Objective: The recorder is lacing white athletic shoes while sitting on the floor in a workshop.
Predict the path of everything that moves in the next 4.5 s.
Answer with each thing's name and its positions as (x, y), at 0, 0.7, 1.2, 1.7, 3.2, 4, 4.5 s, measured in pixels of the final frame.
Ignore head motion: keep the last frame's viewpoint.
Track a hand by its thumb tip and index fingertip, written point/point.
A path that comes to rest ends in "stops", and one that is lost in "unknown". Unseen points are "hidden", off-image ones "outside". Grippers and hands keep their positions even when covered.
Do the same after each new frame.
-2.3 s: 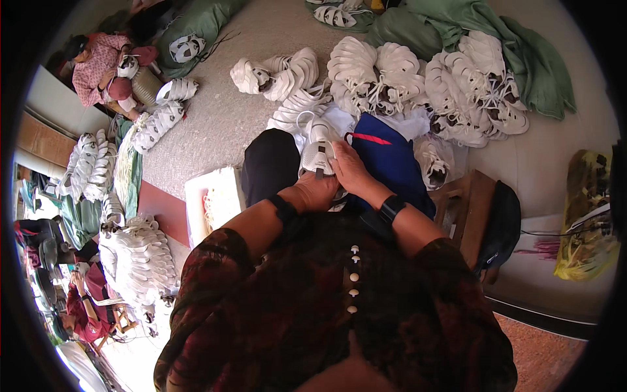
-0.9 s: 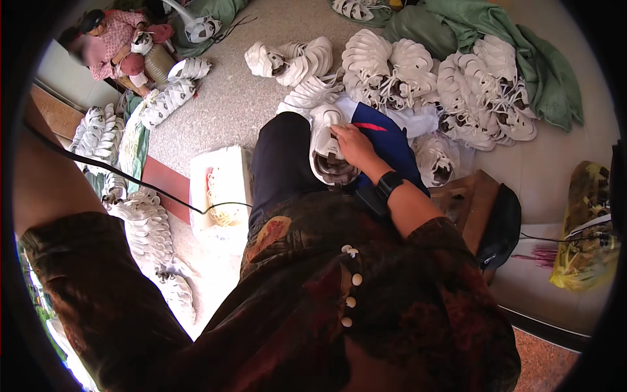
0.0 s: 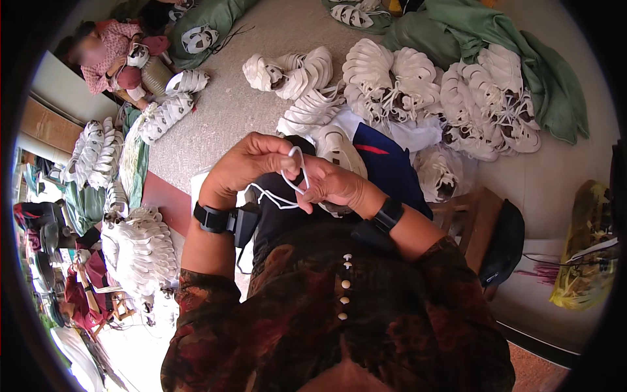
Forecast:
bright white shoelace: (297, 184) (274, 76) hidden hidden hidden hidden hidden
left hand: (294, 160)/(300, 164) (174, 127)/(181, 126) (322, 171)/(310, 142) (318, 182)/(318, 159) (271, 172)/(272, 170) (242, 199)/(241, 191) (237, 190)/(236, 187)
right hand: (306, 194)/(281, 170) (367, 48)/(364, 49) (359, 161)/(351, 131) (340, 187)/(328, 158) (387, 159)/(388, 152) (399, 163)/(400, 152) (395, 162)/(396, 150)

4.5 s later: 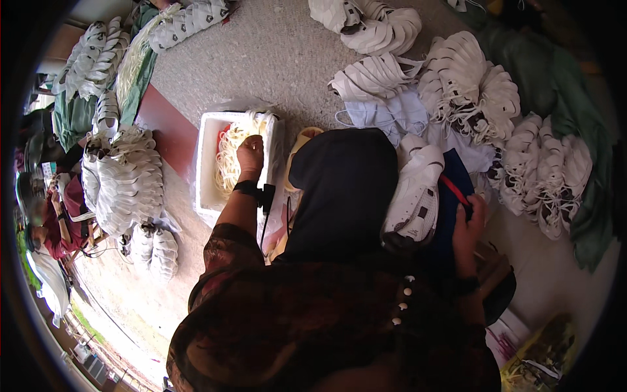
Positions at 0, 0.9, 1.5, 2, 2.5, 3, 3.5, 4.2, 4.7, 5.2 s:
white athletic shoe upper: (414, 193) (414, 193) (414, 193) (409, 204) (411, 205) (416, 207) (422, 213) (427, 221) stops
cream flat shoelace: (251, 133) (392, 218) (426, 203) (412, 176) (409, 172) (410, 171) (413, 174) (420, 174) (415, 172) (439, 201)
left hand: (260, 142)/(259, 137) (333, 205)/(332, 207) (426, 211)/(424, 202) (410, 183)/(405, 181) (408, 178)/(404, 177) (404, 173)/(400, 170) (409, 175)/(411, 174) (405, 174)/(403, 169) (387, 167)/(387, 164) (189, 134)/(190, 135)
right hand: (461, 208)/(469, 198) (435, 235)/(429, 235) (426, 208)/(428, 207) (411, 177)/(419, 176) (410, 172)/(416, 169) (412, 175)/(419, 172) (415, 177)/(420, 172) (441, 181)/(441, 181) (447, 179)/(446, 177) (569, 272)/(568, 273)

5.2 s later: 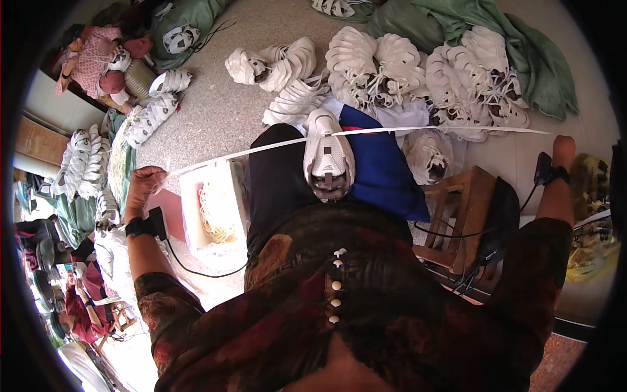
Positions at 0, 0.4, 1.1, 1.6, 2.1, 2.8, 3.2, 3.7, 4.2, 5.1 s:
cream flat shoelace: (328, 135) (335, 134) (315, 141) (305, 142) (283, 146) (287, 145) (286, 145) (284, 145) (314, 154) (305, 125)
left hand: (162, 176)/(163, 177) (135, 225)/(136, 227) (237, 190)/(237, 196) (242, 185)/(236, 178) (328, 151)/(331, 144) (325, 154)/(326, 147) (323, 159)/(331, 149) (334, 146)/(325, 148) (336, 217)/(333, 218) (312, 133)/(311, 130)
right hand: (554, 134)/(555, 137) (489, 125)/(492, 129) (332, 132)/(343, 134) (328, 137)/(334, 134) (334, 150)/(336, 148) (341, 143)/(341, 140) (337, 143)/(334, 139) (336, 144)/(331, 140) (335, 140)/(334, 137) (323, 147)/(322, 139)

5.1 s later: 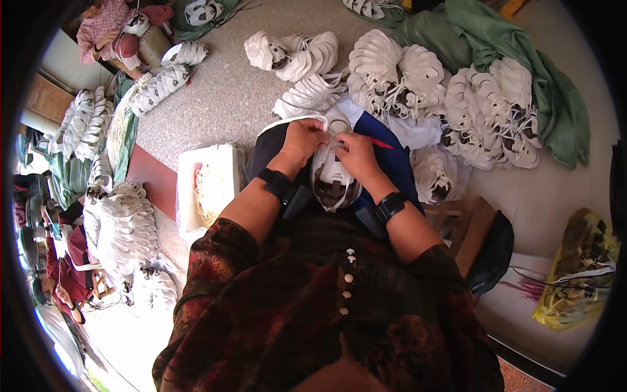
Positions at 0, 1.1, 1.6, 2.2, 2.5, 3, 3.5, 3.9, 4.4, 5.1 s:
white athletic shoe upper: (333, 165) (334, 167) (333, 165) (334, 167) (339, 166) (352, 174) (352, 174) (352, 174) (352, 174) (343, 158)
cream flat shoelace: (321, 125) (331, 132) (327, 143) (327, 140) (389, 124) (369, 166) (369, 137) (368, 130) (358, 147) (370, 149)
left hand: (328, 135)/(327, 131) (329, 148)/(323, 146) (318, 145)/(323, 138) (324, 148)/(323, 144) (325, 149)/(324, 146) (349, 203)/(353, 201) (368, 142)/(371, 140) (368, 137)/(371, 129) (367, 146)/(369, 135) (340, 188)/(361, 171)
right hand: (335, 151)/(337, 142) (335, 145)/(338, 144) (334, 149)/(335, 144) (333, 147)/(335, 150) (499, 118)/(485, 127) (420, 142)/(413, 131) (383, 130)/(381, 127) (381, 133)/(379, 130) (364, 147)/(362, 150) (394, 93)/(391, 109)

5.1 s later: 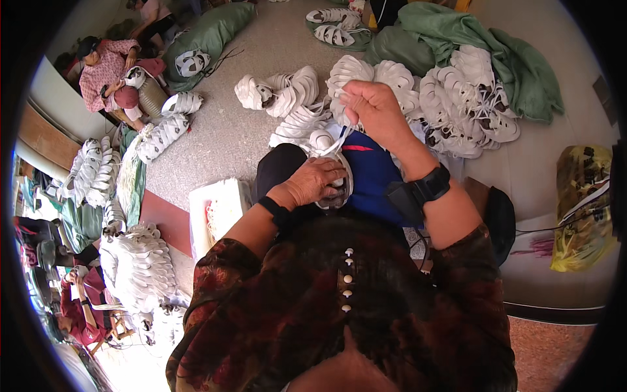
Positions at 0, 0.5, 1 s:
cream flat shoelace: (339, 142) (367, 94) (361, 93)
left hand: (332, 193)/(347, 174) (320, 163)/(322, 158) (311, 151)/(311, 156)

